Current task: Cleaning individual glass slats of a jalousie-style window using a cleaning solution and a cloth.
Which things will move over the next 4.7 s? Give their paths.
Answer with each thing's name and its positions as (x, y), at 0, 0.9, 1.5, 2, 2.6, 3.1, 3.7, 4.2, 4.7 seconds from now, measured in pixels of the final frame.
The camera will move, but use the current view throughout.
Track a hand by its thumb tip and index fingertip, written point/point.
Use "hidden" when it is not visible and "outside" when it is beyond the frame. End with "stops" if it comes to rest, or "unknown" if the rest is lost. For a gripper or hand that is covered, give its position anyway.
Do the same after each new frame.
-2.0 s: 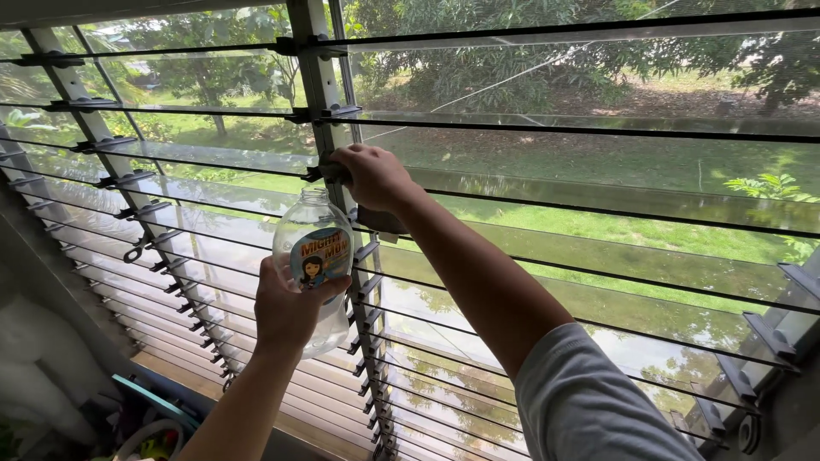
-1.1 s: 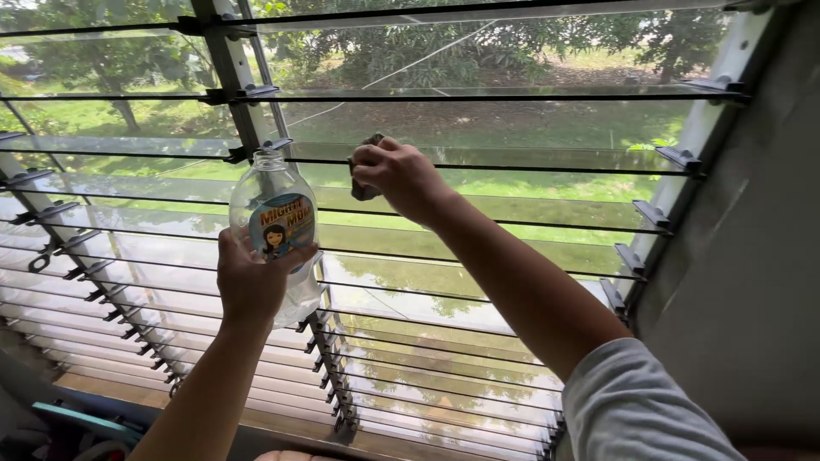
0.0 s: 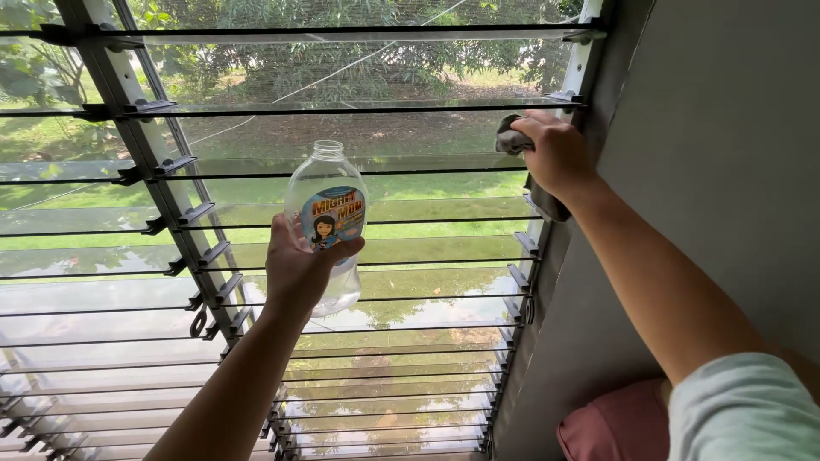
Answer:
clear plastic cleaning solution bottle: (327, 227) (308, 221) (307, 230) (306, 236) (309, 241) stops
dark grey cloth: (533, 166) (519, 185) (524, 185) (523, 172) (458, 192) (417, 210) (475, 191) (434, 207) (526, 186)
left hand: (359, 242)/(311, 214) (335, 238)/(292, 209) (329, 246)/(294, 214) (325, 253)/(298, 214) (327, 261)/(299, 217) stops
right hand: (529, 146)/(516, 123) (503, 155)/(498, 142) (508, 153)/(505, 136) (527, 141)/(521, 113) (433, 159)/(434, 158) (385, 175)/(366, 161) (450, 159)/(463, 144) (405, 173)/(393, 160) (517, 149)/(505, 140)

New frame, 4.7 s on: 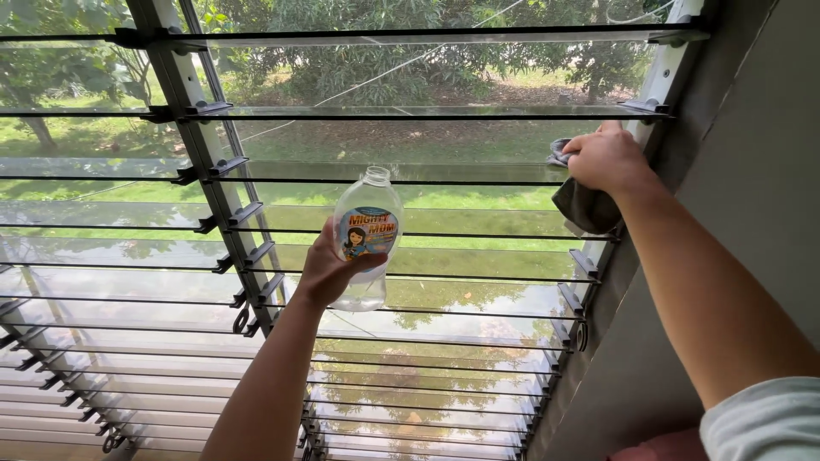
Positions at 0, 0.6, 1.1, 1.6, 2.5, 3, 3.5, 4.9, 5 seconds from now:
clear plastic cleaning solution bottle: (365, 238) (364, 237) (364, 237) (362, 243) (251, 241) (234, 236) (212, 242) (221, 231) (229, 227)
dark grey cloth: (583, 197) (454, 204) (581, 200) (494, 205) (396, 200) (323, 191) (264, 183) (291, 203) (313, 203)
left hand: (383, 260)/(358, 216) (380, 259)/(356, 219) (382, 259)/(356, 220) (378, 264)/(353, 217) (274, 250)/(239, 228) (260, 244)/(220, 224) (237, 251)/(196, 230) (253, 238)/(205, 222) (263, 237)/(211, 220)
right hand: (576, 158)/(563, 148) (433, 174)/(420, 160) (568, 167)/(553, 152) (472, 166)/(452, 156) (369, 167)/(349, 159) (296, 160)/(277, 150) (240, 153)/(226, 144) (262, 171)/(229, 161) (279, 170)/(253, 160)

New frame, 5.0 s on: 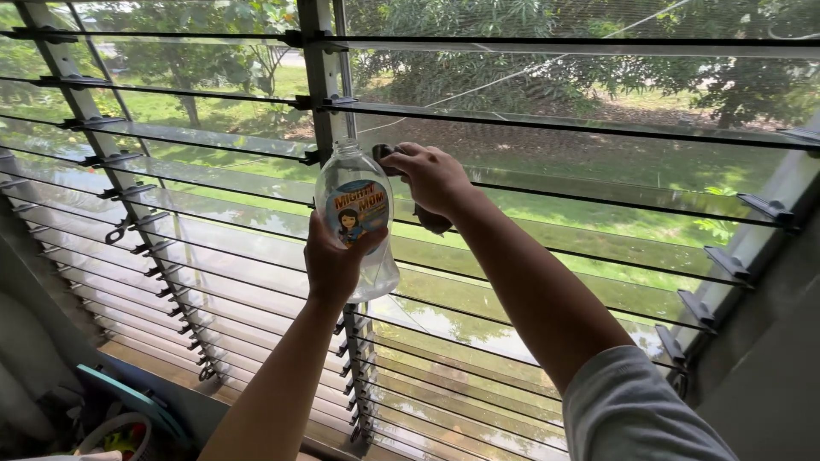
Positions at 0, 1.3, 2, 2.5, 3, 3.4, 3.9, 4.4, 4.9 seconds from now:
clear plastic cleaning solution bottle: (356, 220) (450, 243) (509, 270) (545, 273) (527, 262) (515, 286) (529, 297) (530, 266) (512, 255)
dark grey cloth: (427, 209) (722, 246) (609, 290) (595, 303) (576, 305) (583, 305) (582, 357) (555, 357) (589, 345)
left hand: (384, 234)/(342, 211) (473, 257)/(427, 232) (526, 295)/(489, 249) (562, 287)/(563, 265) (540, 283)/(538, 257) (530, 303)/(528, 281) (529, 317)/(539, 287) (535, 292)/(544, 263) (524, 277)/(524, 248)
right hand: (402, 174)/(382, 163) (706, 199)/(690, 183) (634, 274)/(596, 263) (605, 266)/(591, 253) (587, 270)/(573, 270) (620, 251)/(605, 245) (564, 262)/(549, 251) (569, 309)/(550, 296) (618, 274)/(582, 292)

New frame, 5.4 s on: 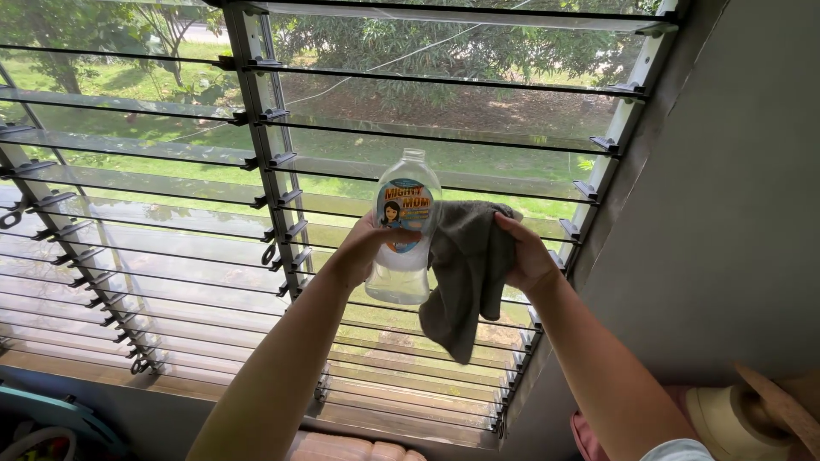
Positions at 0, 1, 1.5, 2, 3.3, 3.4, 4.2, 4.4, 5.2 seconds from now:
clear plastic cleaning solution bottle: (404, 227) (418, 239) (406, 237) (401, 234) (402, 257) (403, 257) (414, 252) (420, 254) (412, 258)
dark grey cloth: (466, 271) (466, 275) (459, 273) (457, 272) (457, 286) (461, 287) (439, 294) (435, 304) (454, 299)
left hand: (414, 239)/(415, 216) (420, 251)/(431, 233) (411, 247)/(415, 227) (409, 245)/(411, 221) (411, 261)/(415, 242) (411, 260)/(416, 241) (419, 251)/(428, 244) (423, 254)/(432, 244) (420, 269)/(426, 245)
right hand: (497, 217)/(475, 221) (466, 232)/(461, 232) (474, 239)/(479, 232) (469, 256)/(469, 237) (475, 225)/(483, 234) (475, 226)/(484, 233) (449, 244)/(446, 244) (442, 244)/(438, 247) (450, 251)/(441, 241)

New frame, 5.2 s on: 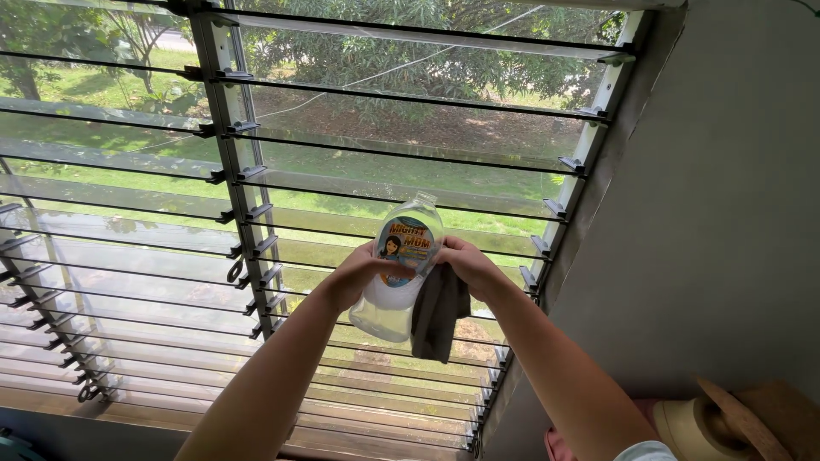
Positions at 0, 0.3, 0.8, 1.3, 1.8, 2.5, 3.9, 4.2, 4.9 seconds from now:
clear plastic cleaning solution bottle: (400, 266) (401, 270) (406, 273) (396, 250) (385, 241) (387, 243) (382, 276) (375, 276) (372, 277)
dark grey cloth: (441, 307) (448, 308) (446, 312) (441, 301) (443, 293) (461, 247) (449, 245) (443, 260) (438, 281)
left hand: (408, 277)/(413, 254) (407, 283)/(415, 259) (413, 285)/(420, 263) (398, 255)/(406, 241) (389, 245)/(399, 235) (391, 248)/(401, 234) (397, 295)/(380, 254) (390, 300)/(382, 263) (385, 289)/(393, 260)
right hand: (436, 259)/(428, 249) (442, 257)/(434, 250) (437, 249)/(439, 244) (430, 292)/(423, 283) (445, 264)/(434, 268) (498, 250)/(477, 233) (463, 222)/(430, 221) (449, 232)/(420, 237) (431, 255)/(404, 261)

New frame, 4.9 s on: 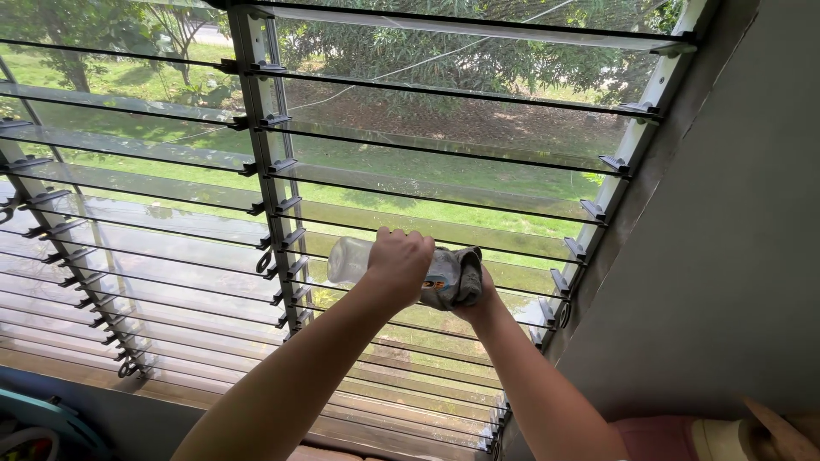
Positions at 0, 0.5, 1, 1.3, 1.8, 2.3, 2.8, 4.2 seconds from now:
clear plastic cleaning solution bottle: (395, 269) (394, 270) (395, 277) (391, 266) (394, 253) (398, 291) (377, 279) (390, 259)
dark grey cloth: (461, 277) (460, 277) (445, 246) (455, 250) (455, 269) (460, 258) (442, 269) (449, 275)
left hand: (407, 282)/(416, 253) (407, 285)/(416, 256) (415, 301)/(399, 262) (396, 280)/(401, 245) (414, 249)/(422, 240) (411, 312)/(394, 275) (383, 290)/(390, 261) (417, 262)/(417, 251)
right hand: (455, 250)/(427, 255) (456, 248)/(429, 250) (457, 219)/(437, 223) (463, 225)/(435, 226) (457, 243)/(432, 242) (473, 243)/(446, 235) (449, 245)/(423, 244) (454, 256)/(430, 248)

